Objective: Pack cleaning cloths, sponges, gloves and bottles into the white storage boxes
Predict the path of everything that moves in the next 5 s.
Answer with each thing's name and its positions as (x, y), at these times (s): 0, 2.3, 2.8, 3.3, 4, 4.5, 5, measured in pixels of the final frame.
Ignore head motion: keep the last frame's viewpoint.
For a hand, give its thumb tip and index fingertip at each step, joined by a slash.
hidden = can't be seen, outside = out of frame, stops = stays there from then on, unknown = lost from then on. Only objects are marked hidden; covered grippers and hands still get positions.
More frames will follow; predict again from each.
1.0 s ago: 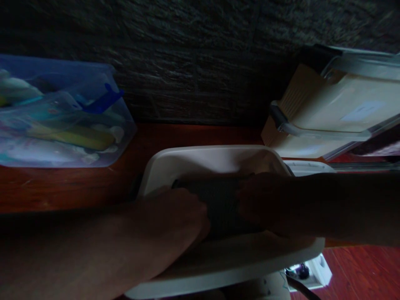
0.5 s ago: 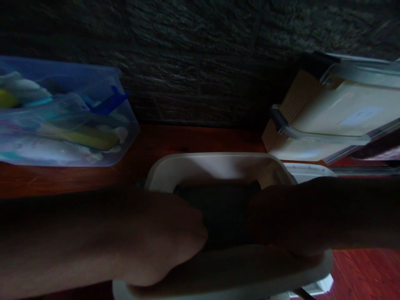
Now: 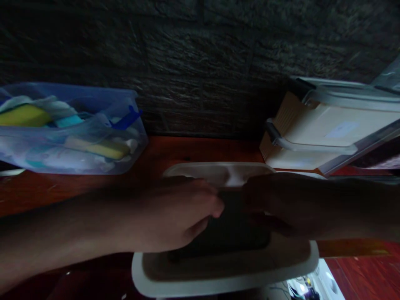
left hand: (208, 215)/(213, 222) (74, 99)/(73, 98) unknown

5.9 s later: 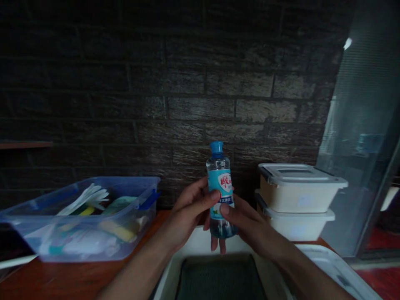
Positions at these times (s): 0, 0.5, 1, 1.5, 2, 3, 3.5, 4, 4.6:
clear bottle with blue cap and teal label: (221, 192) (211, 195) (211, 195) (213, 196) (215, 194) (210, 189) (214, 192) (209, 190) (207, 191)
left hand: (221, 191)/(228, 186) (208, 182)/(218, 182) (204, 180)/(218, 182) (205, 183)/(218, 179) (204, 181)/(217, 174) (208, 180)/(210, 174) (203, 175)/(210, 176) (208, 179)/(215, 175) (200, 178)/(214, 173)
right hand: (220, 210)/(208, 211) (214, 230)/(205, 214) (214, 237)/(208, 223) (215, 243)/(204, 220) (218, 248)/(204, 219) (215, 237)/(202, 213) (223, 236)/(204, 219) (211, 238)/(203, 212) (214, 242)/(202, 217)

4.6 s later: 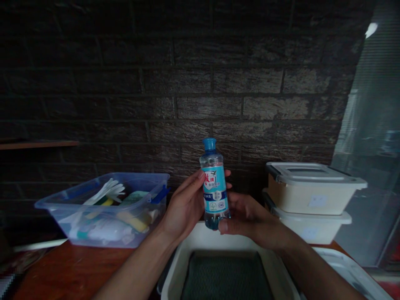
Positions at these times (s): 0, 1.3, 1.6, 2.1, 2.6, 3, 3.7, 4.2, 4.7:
clear bottle with blue cap and teal label: (214, 186) (226, 178) (219, 180) (216, 182) (213, 187) (210, 190) (209, 193) stops
left hand: (207, 173)/(220, 169) (225, 195)/(232, 170) (225, 189)/(225, 171) (219, 179)/(223, 174) (212, 172)/(218, 170) (206, 171)/(220, 173) (198, 167)/(219, 172) (202, 168)/(213, 166) (211, 171)/(215, 170)
right hand: (220, 233)/(209, 210) (236, 219)/(217, 206) (220, 227)/(211, 198) (223, 219)/(214, 213) (217, 234)/(208, 213) (218, 232)/(209, 220) (217, 240)/(207, 223) (216, 239)/(207, 225) (216, 246)/(210, 228)

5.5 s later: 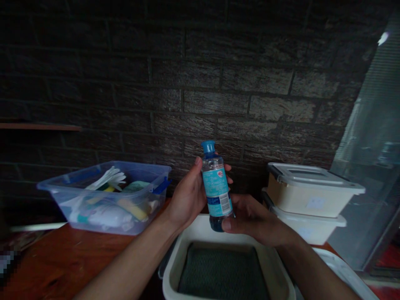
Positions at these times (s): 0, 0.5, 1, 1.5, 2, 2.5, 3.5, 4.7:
clear bottle with blue cap and teal label: (216, 187) (216, 192) (222, 190) (225, 190) (226, 188) (221, 190) (214, 185) (214, 185)
left hand: (203, 157)/(221, 156) (212, 162)/(220, 157) (207, 159)/(224, 157) (222, 167)/(225, 155) (217, 166)/(225, 162) (218, 164)/(225, 164) (210, 161)/(215, 160) (203, 157)/(213, 156)
right hand: (222, 230)/(215, 217) (226, 239)/(213, 222) (239, 229)/(216, 217) (239, 228)/(214, 211) (235, 230)/(213, 208) (225, 232)/(214, 212) (222, 227)/(211, 213) (219, 232)/(212, 210)

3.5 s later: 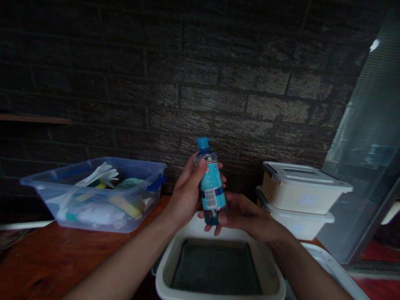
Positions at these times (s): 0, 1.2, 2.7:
clear bottle with blue cap and teal label: (210, 182) (210, 183) (209, 191)
left hand: (207, 158)/(212, 157) (200, 153)/(210, 154) (213, 162)/(213, 157)
right hand: (218, 224)/(206, 210) (214, 229)/(207, 207) (216, 236)/(206, 218)

